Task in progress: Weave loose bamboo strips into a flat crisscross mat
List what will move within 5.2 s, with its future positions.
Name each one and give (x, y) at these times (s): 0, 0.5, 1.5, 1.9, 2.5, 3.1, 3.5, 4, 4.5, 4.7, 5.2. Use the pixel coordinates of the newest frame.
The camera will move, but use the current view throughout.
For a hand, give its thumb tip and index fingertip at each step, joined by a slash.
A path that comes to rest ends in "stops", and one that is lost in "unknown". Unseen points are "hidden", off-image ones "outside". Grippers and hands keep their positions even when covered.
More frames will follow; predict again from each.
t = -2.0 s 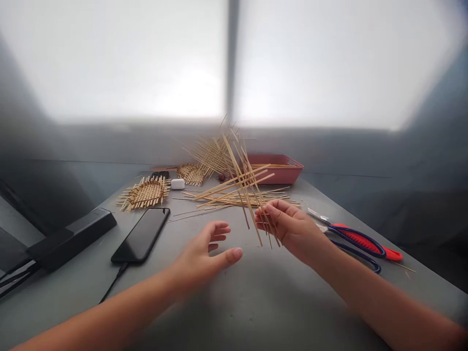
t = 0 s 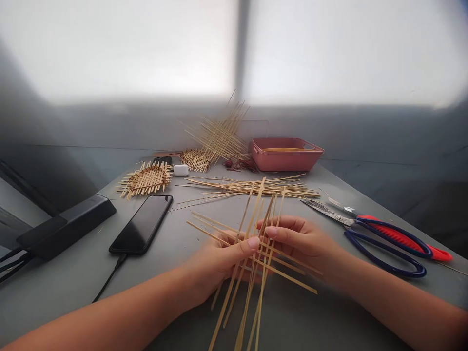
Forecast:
small crisscross bamboo lattice: (254, 250) (251, 255) (252, 252) (235, 235) (235, 234) (236, 234) (236, 235) (235, 236) (236, 240) stops
thin bamboo strip: hidden hidden hidden hidden hidden (263, 177) (278, 149) (282, 152) (289, 198) (287, 201) (287, 210)
left hand: (263, 240)/(273, 250) (266, 245)/(263, 253) (267, 244)/(263, 257) (246, 221)/(246, 227) (243, 221)/(244, 228) (240, 223)/(244, 228) (239, 223)/(243, 228) (240, 223)/(240, 221) (240, 225)/(241, 223) (240, 225)/(241, 224) (244, 228)/(242, 227)
right hand: (265, 230)/(255, 231) (261, 236)/(250, 237) (249, 239)/(239, 245) (274, 161)/(271, 162) (264, 181)/(262, 184) (262, 175)/(262, 178) (275, 151)/(274, 152) (274, 150)/(277, 153) (265, 194)/(262, 196) (265, 192)/(263, 196) (268, 195)/(265, 200)

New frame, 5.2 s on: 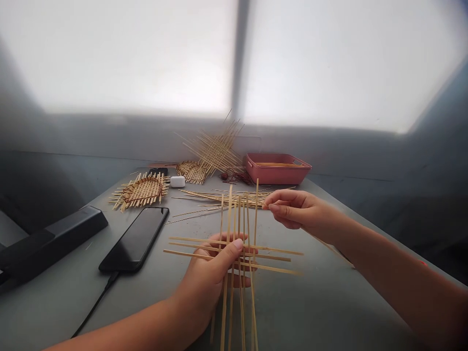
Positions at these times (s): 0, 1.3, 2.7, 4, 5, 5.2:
small crisscross bamboo lattice: (239, 252) (246, 262) (248, 262) (248, 263) (244, 258) (245, 258)
thin bamboo strip: (285, 220) (285, 219) (281, 225) (267, 227) (237, 234) (237, 234)
left hand: (245, 239)/(243, 239) (251, 243)/(251, 245) (263, 250)/(259, 250) (265, 251)/(260, 249) (258, 246)/(257, 247) (255, 246)/(255, 248)
right hand: (268, 206)/(263, 211) (268, 214)/(270, 221) (274, 225)/(279, 226) (272, 232)/(270, 233) (266, 246)/(272, 249) (264, 247)/(271, 251)

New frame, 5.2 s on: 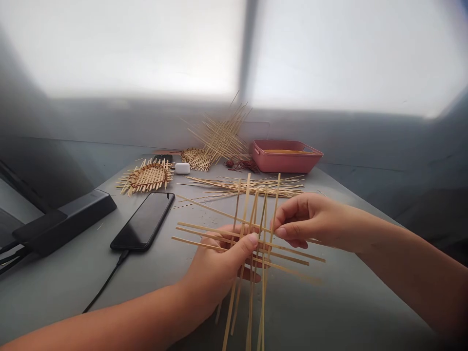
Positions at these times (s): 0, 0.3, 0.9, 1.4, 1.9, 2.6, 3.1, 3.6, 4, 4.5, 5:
small crisscross bamboo lattice: (252, 245) (247, 239) (252, 231) (245, 243) (245, 243) (247, 244) (246, 246) (248, 250) stops
left hand: (264, 233)/(263, 235) (259, 228)/(258, 227) (274, 262)/(259, 302) (248, 251)/(241, 238) (248, 250)/(241, 239) (248, 250)/(238, 245) (248, 255)/(238, 245) (251, 270)/(238, 247) (239, 267)/(232, 253) (245, 267)/(232, 256) (245, 265)/(242, 248)
right hand: (273, 235)/(280, 239) (273, 220)/(273, 208) (262, 227)/(257, 218) (254, 241)/(250, 237) (252, 248)/(247, 240) (254, 248)/(251, 241) (253, 249)/(250, 242) (259, 264)/(251, 244) (260, 260)/(250, 244) stops

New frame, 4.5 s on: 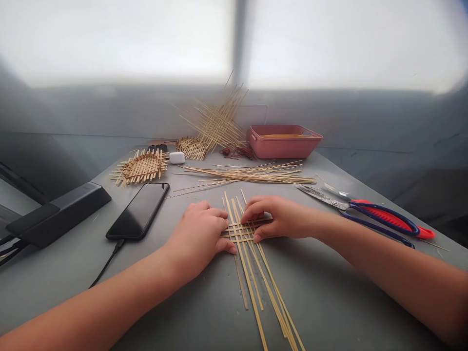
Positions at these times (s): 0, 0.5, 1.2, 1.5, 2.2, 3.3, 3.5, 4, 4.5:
small crisscross bamboo lattice: (240, 233) (242, 233) (240, 232) (241, 230) (256, 170) (242, 221) (238, 220) (231, 211) (231, 204)
thin bamboo strip: hidden hidden hidden hidden hidden hidden (246, 165) (250, 137) (286, 166)
left hand: (238, 250)/(226, 240) (237, 248)/(235, 232) (242, 246)/(233, 229) (241, 244)/(233, 227) (240, 210)/(212, 249) (239, 208)/(244, 203) (238, 208)/(244, 203) (229, 201)/(236, 194) (233, 200)/(238, 188)
right hand: (251, 241)/(243, 227) (249, 243)/(244, 229) (247, 241)/(247, 228) (250, 230)/(251, 216) (275, 168)/(285, 179) (252, 165)/(249, 166) (249, 167)/(246, 169) (250, 140)/(249, 142) (276, 165)/(277, 170)

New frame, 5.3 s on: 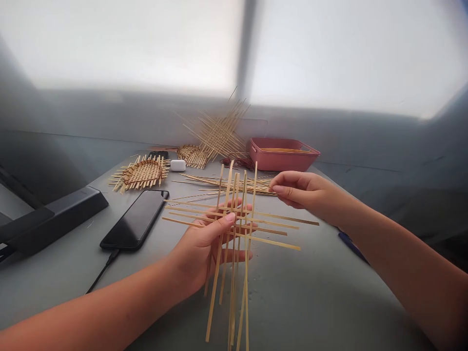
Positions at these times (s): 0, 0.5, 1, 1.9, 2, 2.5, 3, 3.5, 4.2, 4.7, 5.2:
small crisscross bamboo lattice: (235, 221) (236, 223) (240, 227) (241, 228) (241, 228) (242, 229) (243, 233) (245, 235) (241, 230) (241, 230) (245, 234)
thin bamboo strip: (285, 195) (290, 195) (293, 195) (289, 201) (289, 202) (289, 206) (289, 205) (290, 206) (279, 205) (279, 206) (271, 205)
left hand: (237, 214)/(243, 204) (241, 218)/(242, 205) (242, 222)/(246, 210) (246, 225)/(243, 210) (247, 225)/(243, 211) (248, 225)/(245, 212) (245, 221)/(248, 215) (247, 222)/(250, 219) (249, 222)/(235, 210) (247, 222)/(234, 214) (247, 221)/(238, 215)
right hand: (270, 188)/(273, 194) (273, 187)/(280, 197) (276, 185)/(271, 189) (274, 195)/(281, 210) (275, 196)/(283, 211) (276, 202)/(284, 214) (270, 199)/(276, 210) (271, 199)/(277, 208) (267, 202)/(277, 211) (269, 204)/(280, 216) (267, 211)/(278, 207)

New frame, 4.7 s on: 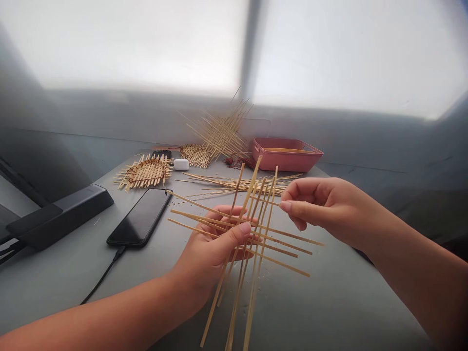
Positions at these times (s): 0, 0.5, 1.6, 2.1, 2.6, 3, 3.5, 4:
small crisscross bamboo lattice: (247, 230) (251, 234) (248, 236) (249, 236) (249, 247) stops
thin bamboo strip: (285, 207) (278, 205) (262, 208) (258, 213) (252, 224) (248, 228) (249, 228) hidden
left hand: (253, 222)/(240, 214) (254, 221)/(244, 215) (244, 218)/(244, 217) (246, 220)/(250, 223) (258, 275)/(251, 256) (254, 277)/(250, 248) (257, 276)/(252, 249) (249, 277)/(253, 243)
right hand: (276, 204)/(286, 216) (274, 211)/(284, 207) (269, 216)/(276, 219) (264, 220)/(270, 224) (257, 225)/(258, 227) (263, 233)/(264, 246) (258, 231)/(261, 243) (264, 258)/(257, 253)

